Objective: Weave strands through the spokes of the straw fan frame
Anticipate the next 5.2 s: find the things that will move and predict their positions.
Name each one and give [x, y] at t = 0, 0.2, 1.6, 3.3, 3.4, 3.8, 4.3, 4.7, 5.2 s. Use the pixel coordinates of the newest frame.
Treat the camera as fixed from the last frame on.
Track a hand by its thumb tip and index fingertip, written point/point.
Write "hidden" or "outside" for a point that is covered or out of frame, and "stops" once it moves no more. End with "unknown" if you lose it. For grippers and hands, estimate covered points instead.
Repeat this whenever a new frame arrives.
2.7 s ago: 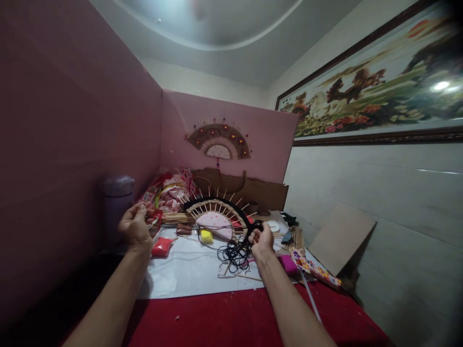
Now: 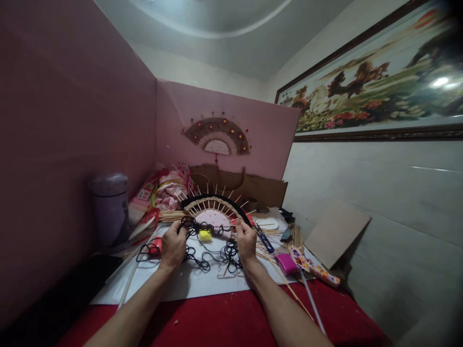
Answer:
black yarn cord: [210, 241] [209, 241] [163, 232] [205, 245] [181, 257] [207, 244] stops
left hand: [188, 224]/[189, 226] [186, 224]/[188, 227] [117, 200]/[119, 191] [201, 224]/[198, 237] [206, 228]/[200, 241] [199, 222]/[194, 236] [200, 225]/[194, 238] [202, 227]/[196, 239] [198, 224]/[190, 235]
right hand: [237, 220]/[234, 231] [235, 221]/[232, 234] [242, 221]/[238, 225] [235, 218]/[235, 215] [220, 227]/[218, 219] [238, 218]/[236, 221] unknown

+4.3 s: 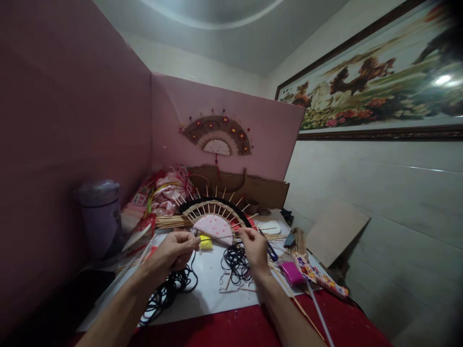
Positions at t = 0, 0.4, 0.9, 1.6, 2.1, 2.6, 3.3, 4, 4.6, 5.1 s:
black yarn cord: [210, 256] [211, 257] [209, 257] [191, 274] [191, 263] [188, 271] [208, 257] [189, 274] [217, 250] [223, 246]
left hand: [202, 239]/[195, 252] [203, 241]/[197, 254] [199, 237]/[191, 249] [207, 234]/[200, 247] [207, 231]/[199, 239] [204, 237]/[195, 248] [193, 229]/[184, 241] [203, 238]/[195, 247] [204, 239]/[198, 247] [181, 223]/[176, 234]

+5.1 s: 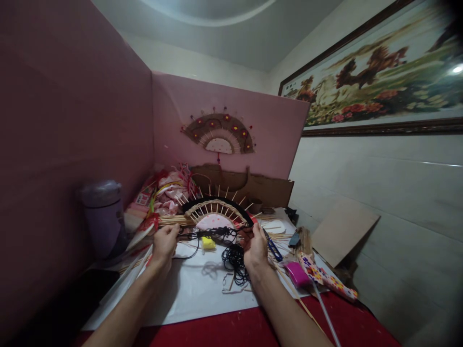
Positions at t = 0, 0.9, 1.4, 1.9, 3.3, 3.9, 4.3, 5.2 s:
black yarn cord: [226, 246] [233, 253] [232, 259] [237, 261] [235, 264] [233, 264] [237, 260] [241, 254]
left hand: [183, 223]/[179, 233] [174, 231]/[182, 218] [187, 227]/[192, 218] [211, 233]/[212, 245] [211, 233]/[206, 247] stops
right hand: [255, 220]/[252, 225] [270, 220]/[266, 226] [232, 223]/[227, 232] [266, 216]/[257, 220] [213, 237]/[207, 237] [216, 237]/[214, 229] [246, 219]/[244, 221] [206, 246]/[205, 250]

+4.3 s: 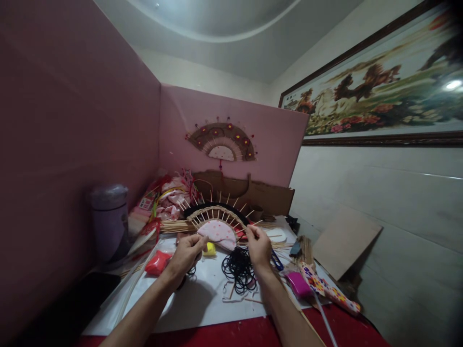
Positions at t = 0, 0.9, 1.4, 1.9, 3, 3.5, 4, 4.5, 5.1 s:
black yarn cord: [238, 267] [243, 261] [232, 268] [237, 266] [228, 263] [233, 264] [238, 264] [229, 266] [238, 265]
right hand: [248, 226]/[246, 228] [208, 252]/[206, 256] [217, 242]/[217, 230] [247, 225]/[245, 225] [221, 241]/[219, 253] unknown

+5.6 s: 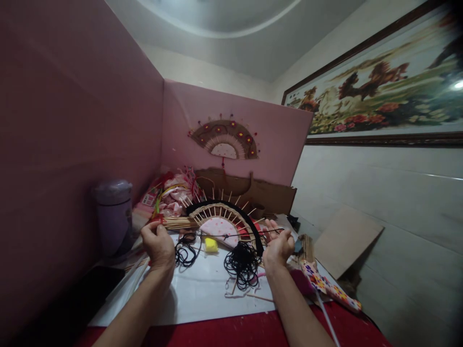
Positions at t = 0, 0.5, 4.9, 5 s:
left hand: [161, 225]/[158, 223] [156, 228]/[155, 223] [192, 218]/[186, 233] [180, 213]/[178, 228]
right hand: [288, 226]/[282, 229] [290, 227]/[283, 233] [265, 220]/[262, 231] [270, 220]/[265, 230]

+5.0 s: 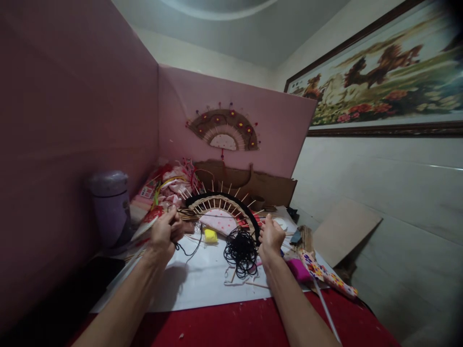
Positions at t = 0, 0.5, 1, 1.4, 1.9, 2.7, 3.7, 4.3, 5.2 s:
black yarn cord: [239, 251] [240, 251] [239, 250] [232, 257] [239, 250] stops
left hand: [178, 204]/[175, 219] [157, 204]/[166, 206] [192, 216]/[187, 231] [223, 242]/[229, 235] [203, 217]/[201, 230] [183, 207]/[177, 218] [203, 217]/[201, 226] [216, 232]/[216, 237] [210, 227]/[209, 232]
right hand: [269, 212]/[264, 221] [279, 220]/[274, 223] [260, 209]/[256, 212] [227, 226]/[223, 233] [276, 213]/[270, 219] [282, 219]/[278, 221] [215, 234]/[215, 242] [217, 235]/[212, 239] [213, 239]/[210, 225]

